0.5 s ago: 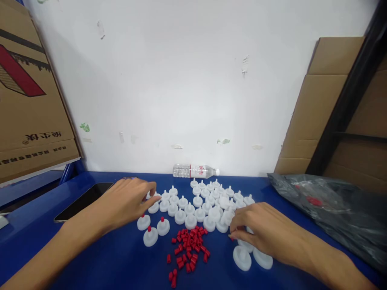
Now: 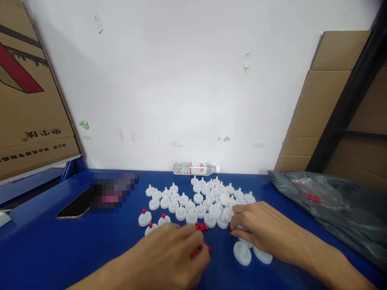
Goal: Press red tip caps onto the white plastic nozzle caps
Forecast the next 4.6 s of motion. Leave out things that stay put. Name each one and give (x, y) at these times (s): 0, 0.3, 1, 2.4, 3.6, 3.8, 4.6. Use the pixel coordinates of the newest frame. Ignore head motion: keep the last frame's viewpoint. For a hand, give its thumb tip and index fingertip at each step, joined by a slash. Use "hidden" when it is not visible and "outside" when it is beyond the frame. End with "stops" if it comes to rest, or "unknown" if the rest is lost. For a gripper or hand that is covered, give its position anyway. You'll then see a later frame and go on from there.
white plastic nozzle cap: (242, 254) (242, 254) (242, 254) (242, 263) (215, 225) (215, 223) (213, 216)
right hand: (236, 229)/(238, 237) (236, 229)/(239, 234) (241, 230)/(240, 235) (229, 209)/(226, 212) (228, 225)/(221, 224) (229, 222)/(221, 221) (229, 221)/(223, 205)

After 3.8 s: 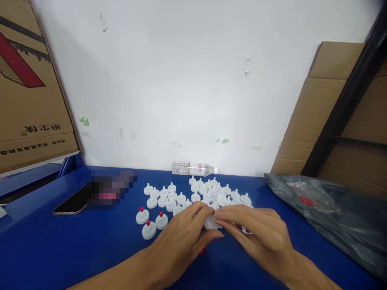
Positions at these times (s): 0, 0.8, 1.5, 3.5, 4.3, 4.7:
white plastic nozzle cap: (211, 222) (210, 214) (207, 224) (136, 202) stops
red tip cap: hidden (221, 218) hidden (136, 196) stops
white plastic nozzle cap: hidden hidden hidden (219, 215) (210, 224) (207, 232)
left hand: (221, 234)/(217, 222) (221, 220)/(220, 203) (222, 240)/(224, 221) (167, 251)/(165, 249) (185, 229)/(197, 227) (193, 237)/(198, 235)
right hand: (225, 221)/(217, 220) (225, 220)/(220, 204) (223, 234)/(215, 223) (218, 219)/(213, 210) (214, 231)/(200, 212) (210, 242)/(199, 217)

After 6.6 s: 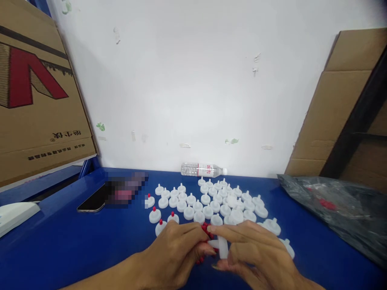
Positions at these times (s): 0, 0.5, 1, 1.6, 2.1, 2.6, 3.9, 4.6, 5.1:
white plastic nozzle cap: (221, 246) (217, 247) (152, 180) (152, 193) hidden hidden (149, 193) stops
red tip cap: hidden (205, 244) (147, 179) hidden hidden hidden (149, 188) stops
white plastic nozzle cap: hidden hidden (229, 223) (229, 223) (229, 223) (229, 223) (222, 229) (220, 230) (221, 232)
left hand: (210, 245)/(208, 257) (208, 246)/(208, 242) (152, 175)/(147, 183) (154, 182)/(147, 191) (165, 184)/(157, 192) (165, 188)/(159, 197) (184, 236)/(181, 239) (197, 227)/(208, 230) (202, 233)/(214, 229)
right hand: (225, 261)/(224, 262) (223, 265)/(217, 247) (232, 218)/(222, 213) (230, 219)/(219, 210) (229, 218)/(220, 208) (230, 219)/(219, 208) (222, 235)/(215, 219) (223, 236)/(209, 218) (224, 237)/(212, 217)

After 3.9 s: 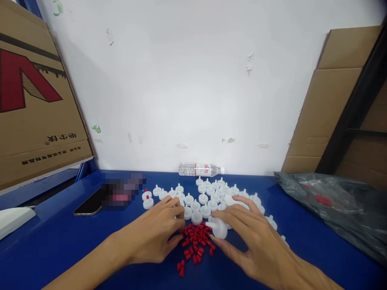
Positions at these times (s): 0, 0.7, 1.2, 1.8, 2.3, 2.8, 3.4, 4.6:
white plastic nozzle cap: (218, 228) (216, 229) (217, 231) (217, 237) (215, 238) (213, 241) (187, 203) hidden
red tip cap: hidden hidden hidden (205, 232) (204, 232) (201, 237) (175, 197) hidden
left hand: (181, 237)/(179, 240) (193, 227)/(204, 230) (198, 233)/(210, 228) (191, 230)/(204, 233) (197, 234)/(199, 244) (199, 236)/(199, 251) (179, 199)/(184, 200) (177, 221)/(172, 224)
right hand: (218, 234)/(211, 219) (219, 235)/(205, 218) (220, 236)/(208, 216) (216, 247)/(208, 226) (218, 244)/(208, 225) (217, 246)/(208, 228) (226, 224)/(216, 209) (230, 225)/(218, 222)

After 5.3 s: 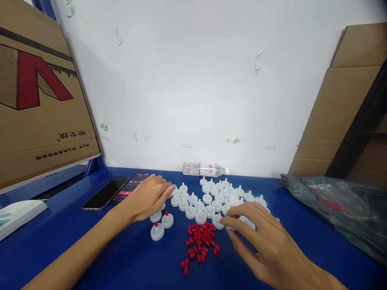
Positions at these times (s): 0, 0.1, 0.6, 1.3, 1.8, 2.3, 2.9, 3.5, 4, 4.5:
white plastic nozzle cap: (218, 222) (218, 222) (218, 222) (216, 238) (217, 234) stops
left hand: (174, 186)/(163, 199) (171, 182)/(163, 194) (168, 179)/(160, 191) (208, 240)/(214, 237) (188, 277)/(190, 263) (184, 263)/(189, 267) (182, 257)/(189, 260) (201, 231)/(206, 234) (204, 232)/(208, 233) (204, 232)/(209, 230)
right hand: (236, 228)/(223, 225) (236, 227)/(223, 224) (236, 228)/(222, 225) (214, 245)/(209, 227) (219, 241)/(211, 224) (220, 242)/(211, 225) (219, 242)/(210, 225) (219, 242)/(211, 226) (220, 241)/(212, 224) (221, 240)/(212, 223)

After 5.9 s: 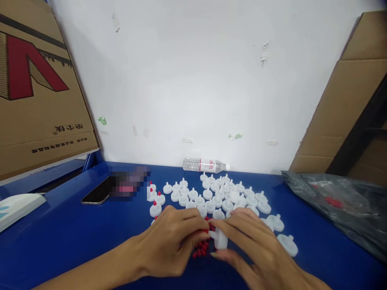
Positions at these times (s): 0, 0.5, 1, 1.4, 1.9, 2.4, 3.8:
white plastic nozzle cap: (220, 238) (158, 171) (161, 185) stops
red tip cap: (207, 234) hidden hidden hidden hidden hidden (161, 178)
white plastic nozzle cap: (167, 188) (167, 188) (167, 188) (167, 188) (165, 182) (174, 178) (210, 231)
red tip cap: hidden hidden hidden hidden (213, 262) hidden (221, 229)
left hand: (203, 232)/(208, 240) (154, 169)/(155, 174) (159, 177)/(159, 182) (162, 178)/(165, 174) (167, 175)/(166, 179) (178, 173)/(177, 178) (213, 250)/(218, 224)
right hand: (221, 249)/(214, 225) (220, 280)/(209, 269) outside outside (217, 261)/(216, 264) (224, 223)/(224, 234) (222, 224)/(227, 237)

